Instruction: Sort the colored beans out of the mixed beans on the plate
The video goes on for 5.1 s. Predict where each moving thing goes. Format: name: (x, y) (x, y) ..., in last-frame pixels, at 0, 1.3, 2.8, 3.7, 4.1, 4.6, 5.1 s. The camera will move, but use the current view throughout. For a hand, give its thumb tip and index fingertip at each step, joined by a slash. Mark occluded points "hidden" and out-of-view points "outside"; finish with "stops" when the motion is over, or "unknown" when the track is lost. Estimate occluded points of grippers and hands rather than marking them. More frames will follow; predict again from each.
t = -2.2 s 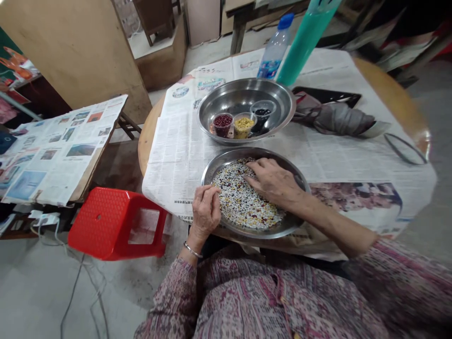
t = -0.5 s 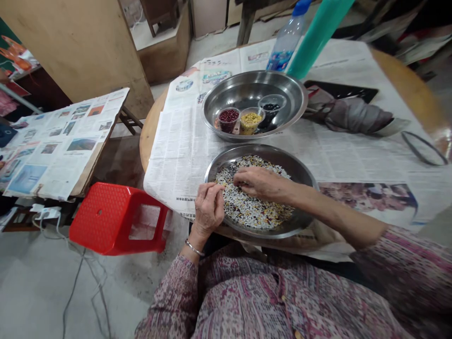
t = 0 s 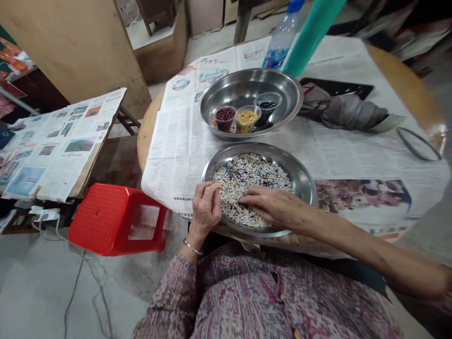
right hand: (250, 205)/(239, 209) (253, 190)/(250, 193) (225, 192)/(221, 190) (246, 183)/(240, 182) (235, 214)/(231, 219) (258, 182)/(249, 183) (249, 172)/(238, 175)

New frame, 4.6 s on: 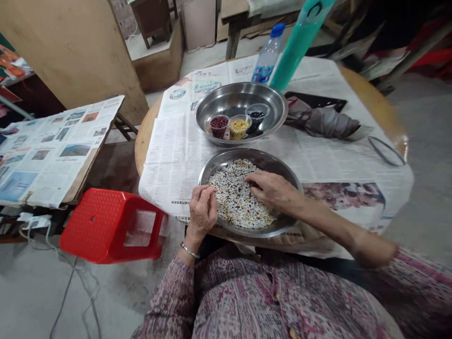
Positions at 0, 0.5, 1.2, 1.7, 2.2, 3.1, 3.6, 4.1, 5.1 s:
left hand: (213, 194)/(219, 191) (212, 194)/(218, 191) (245, 219)/(255, 215) (239, 191)/(244, 193) (231, 209)/(234, 196) (257, 191)/(264, 189) (247, 218)/(255, 213) (246, 190)/(245, 170) (237, 187)/(242, 175)
right hand: (251, 186)/(243, 187) (242, 176)/(233, 179) (270, 196)/(266, 197) (281, 197)/(278, 204) (281, 196)/(277, 203) (285, 196)/(274, 194) stops

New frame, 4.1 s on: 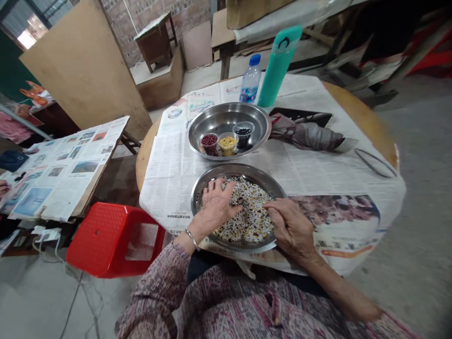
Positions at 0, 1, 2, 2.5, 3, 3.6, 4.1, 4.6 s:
left hand: (239, 204)/(236, 185) (229, 201)/(234, 189) (229, 206)/(234, 189) (236, 209)/(242, 212) (255, 212)/(266, 213) (239, 211)/(239, 196) (235, 226)/(237, 230) (230, 220)/(231, 213)

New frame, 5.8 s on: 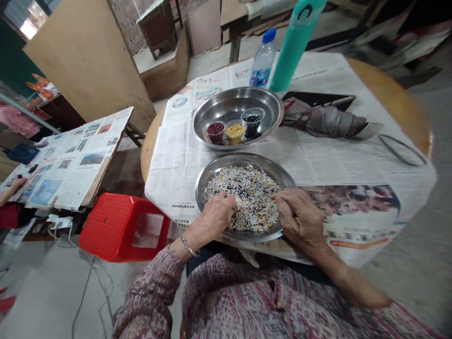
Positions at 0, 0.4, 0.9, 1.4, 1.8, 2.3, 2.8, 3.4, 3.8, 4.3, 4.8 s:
left hand: (229, 208)/(234, 210) (228, 187)/(225, 180) (258, 213)/(264, 213) (234, 182)/(230, 173) (281, 199)/(276, 181) (247, 204)/(251, 206) (221, 200)/(218, 209) (221, 205)/(217, 214) (219, 206)/(220, 208) (217, 202)/(216, 210) (213, 201)/(218, 205)
right hand: (278, 201)/(270, 200) (278, 200)/(271, 200) (279, 200)/(271, 200) (279, 200)/(272, 201) (292, 201)/(281, 199) (288, 201)/(279, 201) (264, 201)/(263, 202) (238, 204)/(234, 207) (227, 199)/(224, 201) (246, 209)/(240, 209) (233, 185)/(226, 183)

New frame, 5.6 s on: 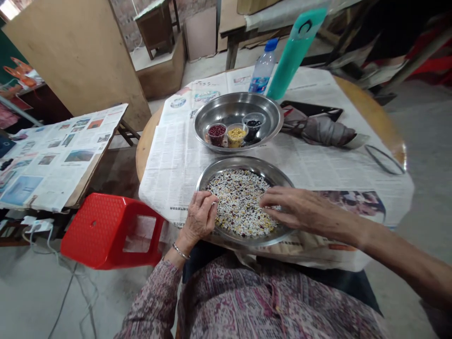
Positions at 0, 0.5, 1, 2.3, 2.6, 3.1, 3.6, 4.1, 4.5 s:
right hand: (266, 207)/(262, 212) (239, 199)/(226, 193) (244, 185)/(238, 185) (232, 212)/(229, 213) (220, 213)/(217, 216) (210, 198)/(207, 193) (247, 230)/(241, 236) (237, 199)/(228, 193) (242, 198)/(239, 206)

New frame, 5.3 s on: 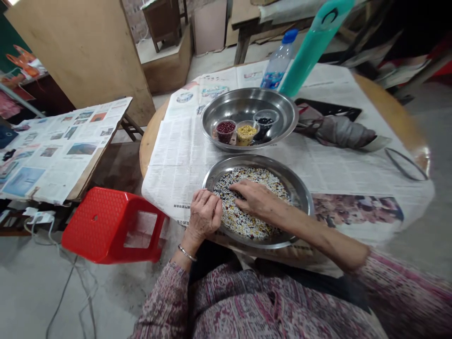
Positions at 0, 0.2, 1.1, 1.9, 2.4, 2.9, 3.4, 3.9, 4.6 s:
left hand: (220, 201)/(222, 206) (219, 202)/(223, 202) (218, 201)/(221, 202) (219, 200)/(221, 204) (219, 201)/(221, 208) (220, 202)/(221, 209) (228, 199)/(231, 193) (257, 195)/(260, 193) (255, 211)/(256, 211)
right hand: (235, 197)/(229, 192) (223, 197)/(219, 192) (228, 211)/(225, 214) (251, 213)/(243, 215) (258, 180)/(244, 178) (242, 213)/(235, 215) (280, 205)/(262, 200) (287, 205)/(277, 195) (289, 204)/(280, 194)

